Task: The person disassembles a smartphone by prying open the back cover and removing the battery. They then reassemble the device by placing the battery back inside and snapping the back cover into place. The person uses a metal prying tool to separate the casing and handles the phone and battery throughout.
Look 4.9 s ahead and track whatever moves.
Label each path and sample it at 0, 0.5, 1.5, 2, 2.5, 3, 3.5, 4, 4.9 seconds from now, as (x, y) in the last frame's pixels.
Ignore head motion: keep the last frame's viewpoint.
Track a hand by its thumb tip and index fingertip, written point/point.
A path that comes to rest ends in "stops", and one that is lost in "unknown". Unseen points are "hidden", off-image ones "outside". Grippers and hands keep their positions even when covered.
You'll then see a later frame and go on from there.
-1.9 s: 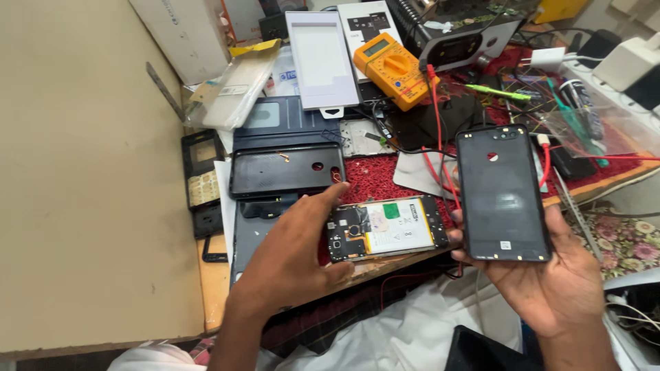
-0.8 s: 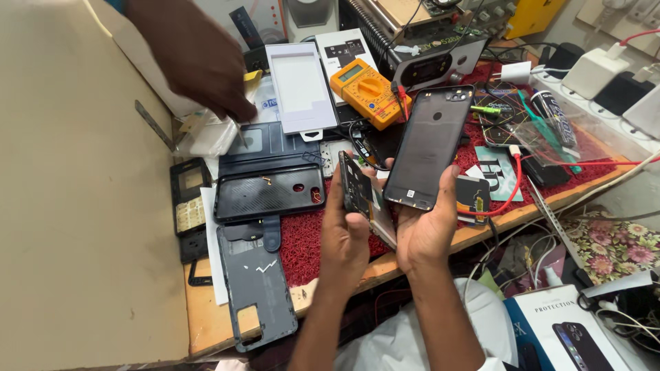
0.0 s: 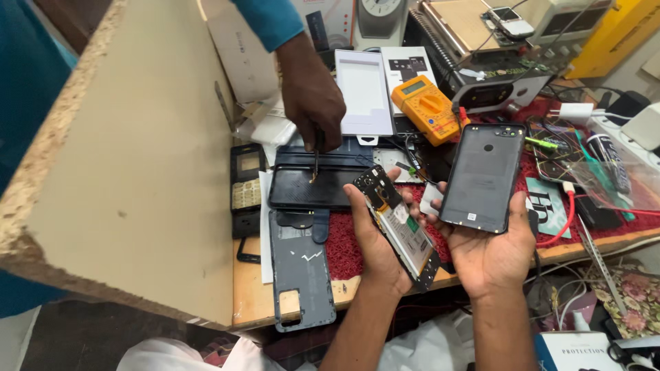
smartphone body with battery: (397, 227) (395, 241) (376, 246) (385, 245) (383, 243) (379, 245) (383, 246) (371, 253) (359, 232)
dark blue Oppo back cover: (483, 177) (491, 185) (480, 212) (467, 216) (384, 238) (380, 241) (384, 241) (372, 248) (361, 228)
left hand: (343, 190)/(399, 172) (330, 199)/(400, 183) (316, 197)/(391, 184) (332, 202)/(387, 179) (329, 205)/(383, 174) (328, 209)/(383, 173) (327, 206)/(371, 187) (310, 212)/(347, 195) (311, 207)/(351, 185)
right hand: (526, 193)/(474, 169) (543, 202)/(479, 177) (524, 235)/(463, 217) (499, 260)/(473, 220) (389, 282)/(406, 228) (382, 289)/(398, 234) (393, 285)/(399, 237) (398, 292)/(398, 255) (387, 282)/(396, 242)

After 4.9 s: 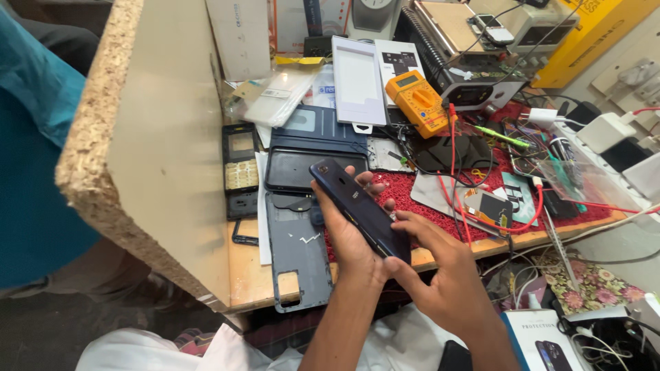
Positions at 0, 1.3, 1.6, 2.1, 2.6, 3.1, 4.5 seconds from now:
smartphone body with battery: (358, 214) (364, 227) (357, 233) (364, 234) (360, 227) (371, 220) (383, 212)
dark blue Oppo back cover: (362, 210) (403, 193) (375, 223) (369, 227) (362, 223) (373, 218) (395, 207)
left hand: (312, 188)/(351, 169) (293, 194)/(363, 152) (295, 194)/(357, 154) (301, 196)/(351, 168) (294, 207)/(350, 167) (326, 190)/(345, 176) (364, 175)/(349, 163)
right hand: (389, 262)/(396, 224) (452, 239)/(424, 215) (405, 269)/(399, 225) (385, 281)/(382, 232) (377, 283)/(377, 240) (397, 260)/(400, 227) (404, 231)/(405, 191)

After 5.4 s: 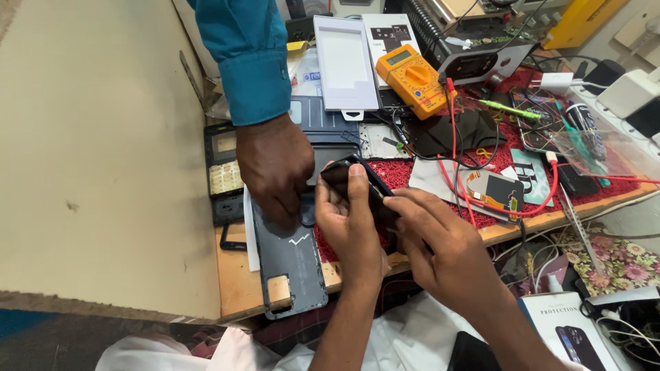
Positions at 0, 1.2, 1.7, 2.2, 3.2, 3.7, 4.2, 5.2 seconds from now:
smartphone body with battery: (371, 201) (379, 201) (375, 194) (381, 195) (410, 207) (410, 231) (406, 205) (383, 212)
dark blue Oppo back cover: (379, 185) (383, 190) (378, 191) (385, 194) hidden hidden hidden (379, 230)
left hand: (354, 168)/(348, 160) (354, 170)/(353, 153) (349, 177)/(358, 152) (360, 176)/(352, 143) (406, 146)/(405, 145) (391, 171)/(408, 179) (351, 160)/(368, 161) (294, 189)/(326, 149)
right hand: (401, 226)/(392, 200) (404, 215)/(386, 186) (394, 217)/(375, 178) (389, 224)/(378, 178) (427, 201)/(415, 188) (427, 227)/(406, 214) (439, 228)/(433, 205) (404, 251)/(402, 207)

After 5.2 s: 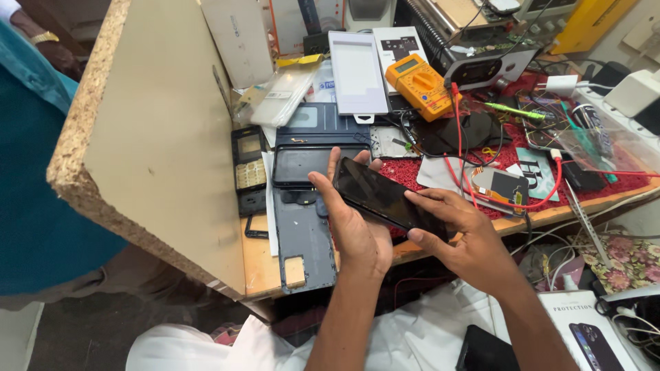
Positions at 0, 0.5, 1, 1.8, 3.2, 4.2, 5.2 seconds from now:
smartphone body with battery: (390, 202) (375, 203) (371, 201) (381, 198) (415, 215) (425, 222) (433, 199)
dark blue Oppo back cover: (386, 218) (370, 213) (367, 212) (360, 171) (416, 217) (425, 225) (435, 202)
left hand: (309, 179)/(338, 146) (297, 182)/(331, 153) (300, 178)/(331, 155) (362, 177)/(362, 141) (399, 221)/(391, 205) (409, 234)/(404, 215) (417, 224)/(408, 208)
right hand: (410, 238)/(408, 198) (406, 221)/(394, 194) (402, 222)/(388, 192) (413, 247)/(402, 198) (444, 218)/(425, 200) (477, 221)/(470, 198) (494, 176)/(480, 162)

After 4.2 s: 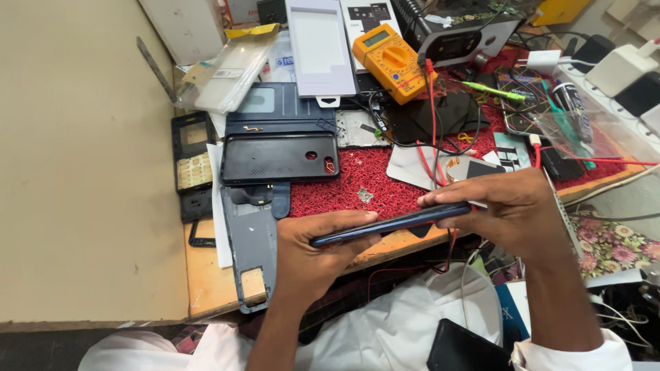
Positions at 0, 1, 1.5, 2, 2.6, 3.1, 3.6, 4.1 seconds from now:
smartphone body with battery: (392, 224) (399, 201) (400, 205) (408, 169) (380, 215) (361, 195) (353, 197) (365, 148)
dark blue Oppo back cover: (392, 227) (401, 204) (401, 206) (408, 173) (380, 218) (362, 199) (353, 199) (366, 150)
left hand: (374, 237)/(370, 216) (382, 227)/(373, 209) (386, 227)/(381, 206) (379, 192)/(377, 170) (371, 225)/(364, 195) (349, 214)/(344, 185) (341, 203)/(334, 187) (357, 158)/(359, 132)
right hand: (448, 221)/(440, 196) (466, 179)/(451, 159) (422, 169)/(426, 162) (431, 182)/(431, 150) (390, 231)/(388, 198) (363, 213)/(368, 184) (347, 213)/(352, 186) (364, 161)/(372, 141)

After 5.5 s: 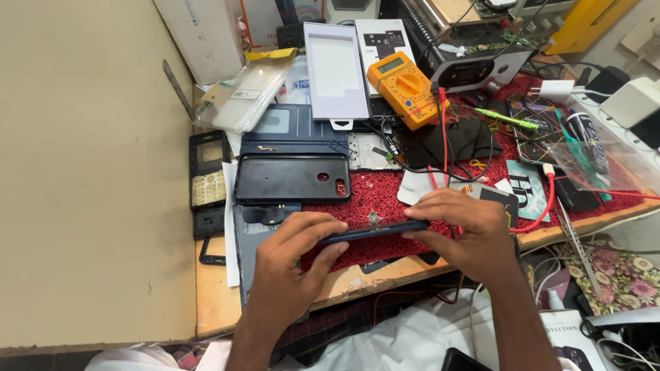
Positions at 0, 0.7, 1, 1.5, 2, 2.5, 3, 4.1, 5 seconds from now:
smartphone body with battery: (373, 231) (366, 217) (374, 221) (374, 227) (332, 210) (268, 217) (335, 185) (298, 195) (303, 213)
dark blue Oppo back cover: (373, 233) (366, 219) (374, 222) (374, 229) (333, 210) (268, 217) (335, 185) (298, 195) (303, 213)
black smartphone with white charging cable: (464, 361) (464, 361) (464, 361) (464, 361) (464, 361) outside (452, 364) outside hidden
left hand: (342, 247)/(340, 225) (347, 217)/(352, 210) (356, 222)/(361, 217) (362, 246)/(371, 222) (316, 207)/(340, 183) (222, 217)/(272, 179) (309, 188)/(331, 156) (280, 195)/(299, 195) (287, 212)/(307, 199)
right hand: (408, 237)/(410, 208) (393, 225)/(402, 206) (406, 230)/(404, 220) (401, 232)/(411, 210) (502, 223)/(512, 209) outside/(471, 353) outside/(464, 341) outside (586, 278)/(604, 255)

